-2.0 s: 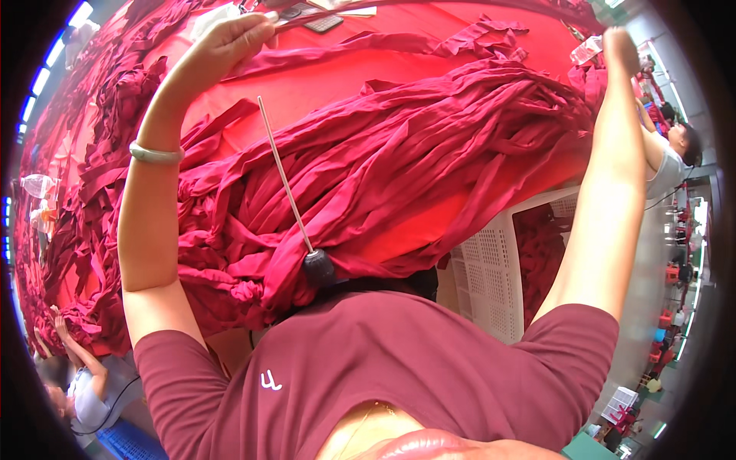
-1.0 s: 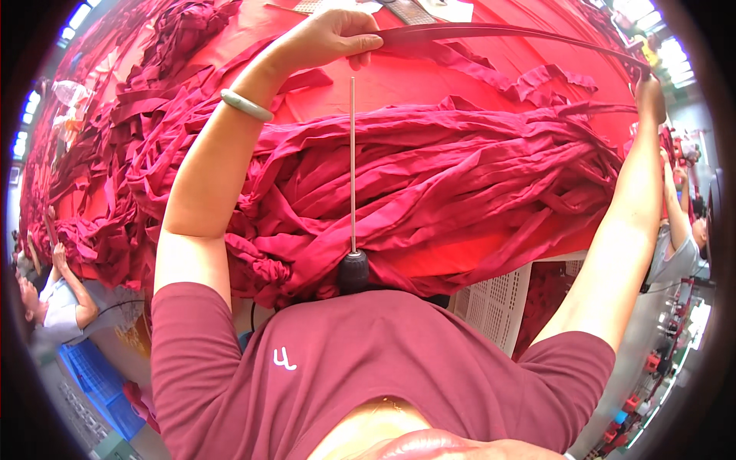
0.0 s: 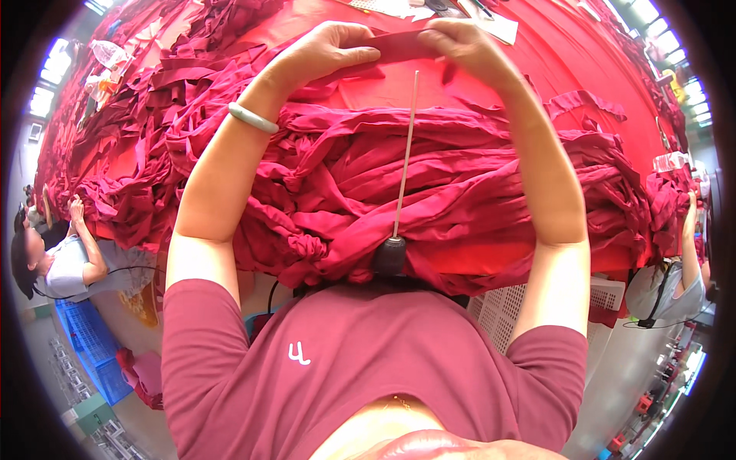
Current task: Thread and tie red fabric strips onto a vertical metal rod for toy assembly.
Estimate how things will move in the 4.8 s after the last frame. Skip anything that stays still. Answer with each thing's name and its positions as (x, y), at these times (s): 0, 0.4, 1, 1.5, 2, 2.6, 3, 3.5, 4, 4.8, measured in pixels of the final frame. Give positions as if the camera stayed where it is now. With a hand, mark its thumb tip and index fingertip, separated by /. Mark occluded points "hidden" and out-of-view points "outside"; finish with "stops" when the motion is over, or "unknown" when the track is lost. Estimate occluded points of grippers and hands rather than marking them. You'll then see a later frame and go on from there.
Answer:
long red fabric strip: (398, 46) (432, 29) (406, 81) (405, 77) (417, 60) (423, 75) (417, 79) (408, 109) (410, 101) (409, 117)
left hand: (377, 53)/(381, 54) (386, 35)/(394, 40) (391, 74)/(396, 72) (394, 84)/(400, 82) (407, 74)/(405, 75) (415, 75)/(419, 70) (408, 89)/(405, 101) (404, 66)/(419, 68) (387, 99)/(398, 115) (399, 77)/(405, 92)
right hand: (423, 34)/(422, 43) outside (412, 77)/(402, 79) (406, 82)/(410, 84) (423, 81)/(425, 83) (427, 62)/(419, 94) (422, 64)/(415, 88) (397, 159)/(406, 173) (402, 117)/(400, 117) (393, 145)/(401, 132)

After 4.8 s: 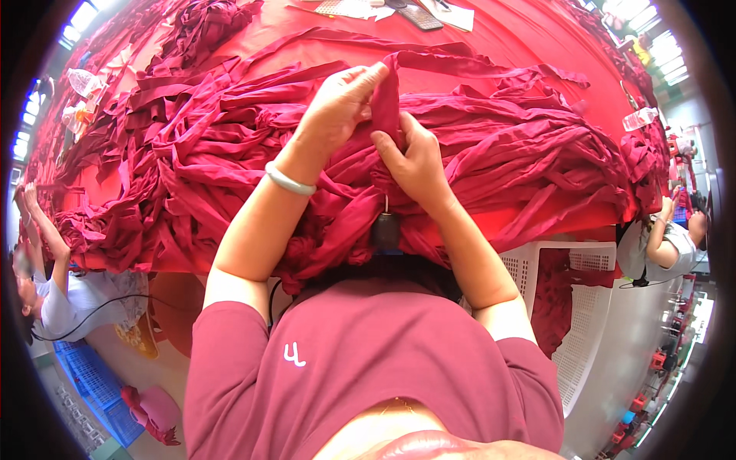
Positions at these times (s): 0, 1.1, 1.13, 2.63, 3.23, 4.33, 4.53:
long red fabric strip: (386, 101) (387, 103) (385, 108) (386, 144) (387, 144) (387, 138) (387, 137)
left hand: (374, 67)/(381, 80) (361, 83)/(370, 91) (365, 73)/(374, 80) (377, 121)/(374, 134) (376, 64)/(376, 70) (370, 68)/(375, 73) (383, 61)/(387, 68)
right hand: (376, 127)/(380, 117) (381, 100)/(393, 113) (385, 111)/(394, 123) (406, 107)/(416, 126) (383, 89)/(390, 107) (383, 62)/(394, 84) (389, 60)/(395, 85)

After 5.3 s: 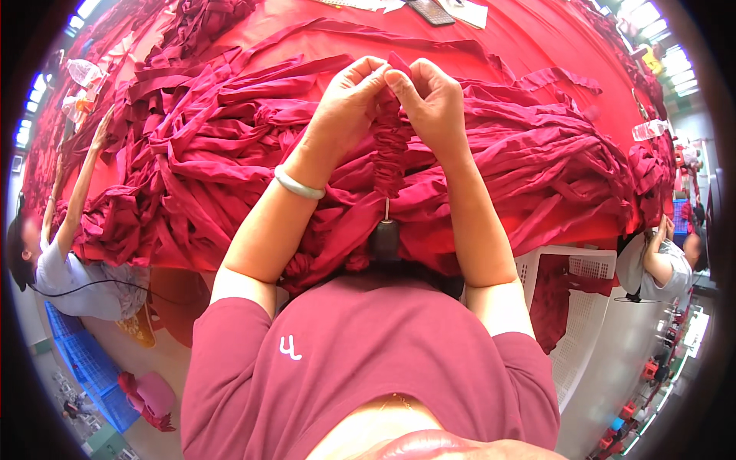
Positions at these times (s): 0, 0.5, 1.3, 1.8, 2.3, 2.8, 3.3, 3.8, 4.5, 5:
long red fabric strip: (390, 144) (387, 147) (384, 157) (399, 48) (223, 64) (434, 99) hidden hidden hidden hidden
long red fabric strip: (434, 43) (434, 43) (434, 43) (434, 43) (434, 43) (434, 43) (396, 41) (395, 30) (375, 34) (404, 30)
left hand: (384, 69)/(392, 70) (386, 71)/(391, 76) (386, 55)/(395, 62) outside (148, 12)/outside (278, 98)/(272, 87) (291, 162)/(291, 117) (286, 57)/(283, 48) (335, 6)/(342, 8) (368, 43)/(370, 46)
right hand: (395, 73)/(405, 94) (394, 75)/(409, 97) (388, 80)/(397, 94) outside (622, 18)/(626, 32) (652, 145)/(653, 161) (415, 42)/(413, 31) (478, 23)/(479, 15) (438, 25)/(436, 3) (434, 23)/(435, 17)

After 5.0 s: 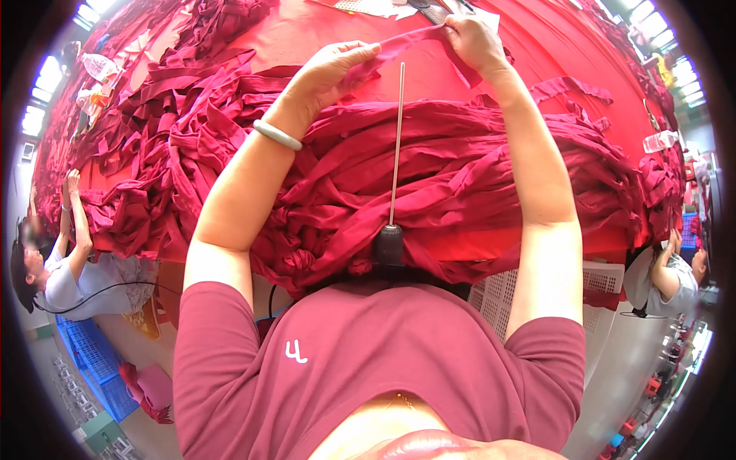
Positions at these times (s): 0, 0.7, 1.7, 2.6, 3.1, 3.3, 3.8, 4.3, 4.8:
long red fabric strip: (412, 38) (389, 71) (400, 67) (395, 80) (399, 83) (398, 105) (394, 117) (397, 112) (397, 91)
left hand: (376, 50)/(378, 54) (387, 84)/(367, 63) (393, 67)/(390, 66) (388, 81)/(385, 91) (376, 95)/(380, 104) (386, 79)/(389, 79) (373, 72)/(391, 83) (380, 46)/(406, 50) (381, 30)/(415, 34)
right hand: (443, 31)/(444, 24) (398, 81)/(398, 85) (406, 71)/(411, 71) (401, 78)/(401, 95) (399, 82)/(401, 105) (390, 124)/(400, 141) (387, 142)/(391, 142) (380, 171)/(395, 177) (389, 103)/(392, 119)

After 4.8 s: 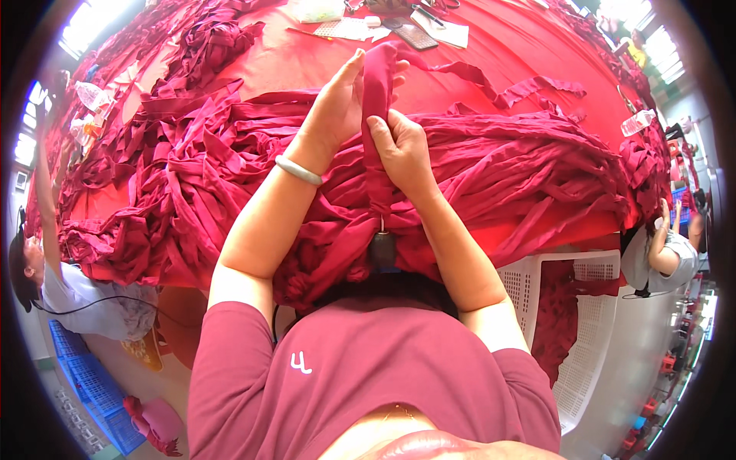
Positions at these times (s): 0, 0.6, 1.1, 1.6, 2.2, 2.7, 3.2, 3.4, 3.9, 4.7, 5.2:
long red fabric strip: (376, 103) (377, 114) (376, 126) (380, 161) (378, 160) (379, 164) (379, 169) (380, 166) (379, 161) (381, 173) (380, 170)
left hand: (358, 52)/(389, 52) (362, 61)/(386, 59) (359, 87)/(367, 75) (363, 163)/(360, 167) (364, 91)/(367, 93) (363, 81)/(370, 78) (364, 83)/(370, 83) (370, 80)/(377, 80) (368, 85)/(375, 87) (373, 89)/(379, 90) (375, 76)/(379, 84)
right hand: (371, 118)/(375, 134) (370, 158)/(383, 166) (369, 170)/(386, 175) (383, 105)/(392, 121) (375, 101)/(383, 117) (376, 108)/(390, 121) (375, 108)/(388, 122) (375, 109)/(388, 121) (376, 78)/(386, 99) (380, 103)/(395, 115) (382, 101)/(390, 117)

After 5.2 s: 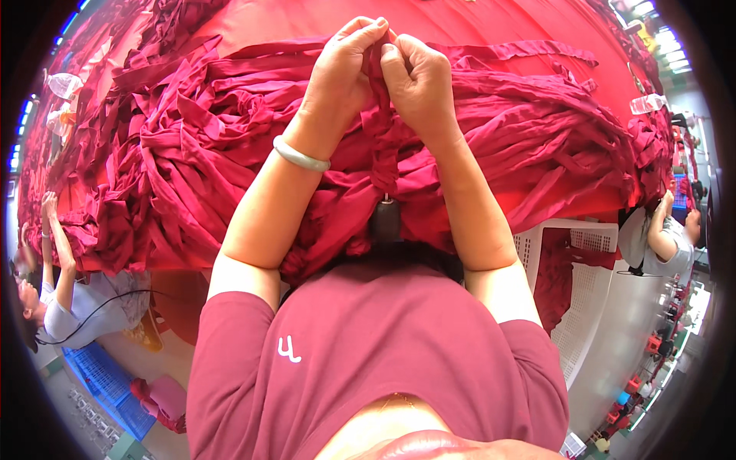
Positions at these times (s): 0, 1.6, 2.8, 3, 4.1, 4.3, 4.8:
long red fabric strip: (383, 132) (381, 130) (389, 19) (405, 39) outside outside (398, 18)
left hand: (378, 25)/(382, 34) (371, 29)/(381, 31) outside outside (385, 19)/(377, 23) (381, 20)/(374, 25) (396, 5)/(400, 12)

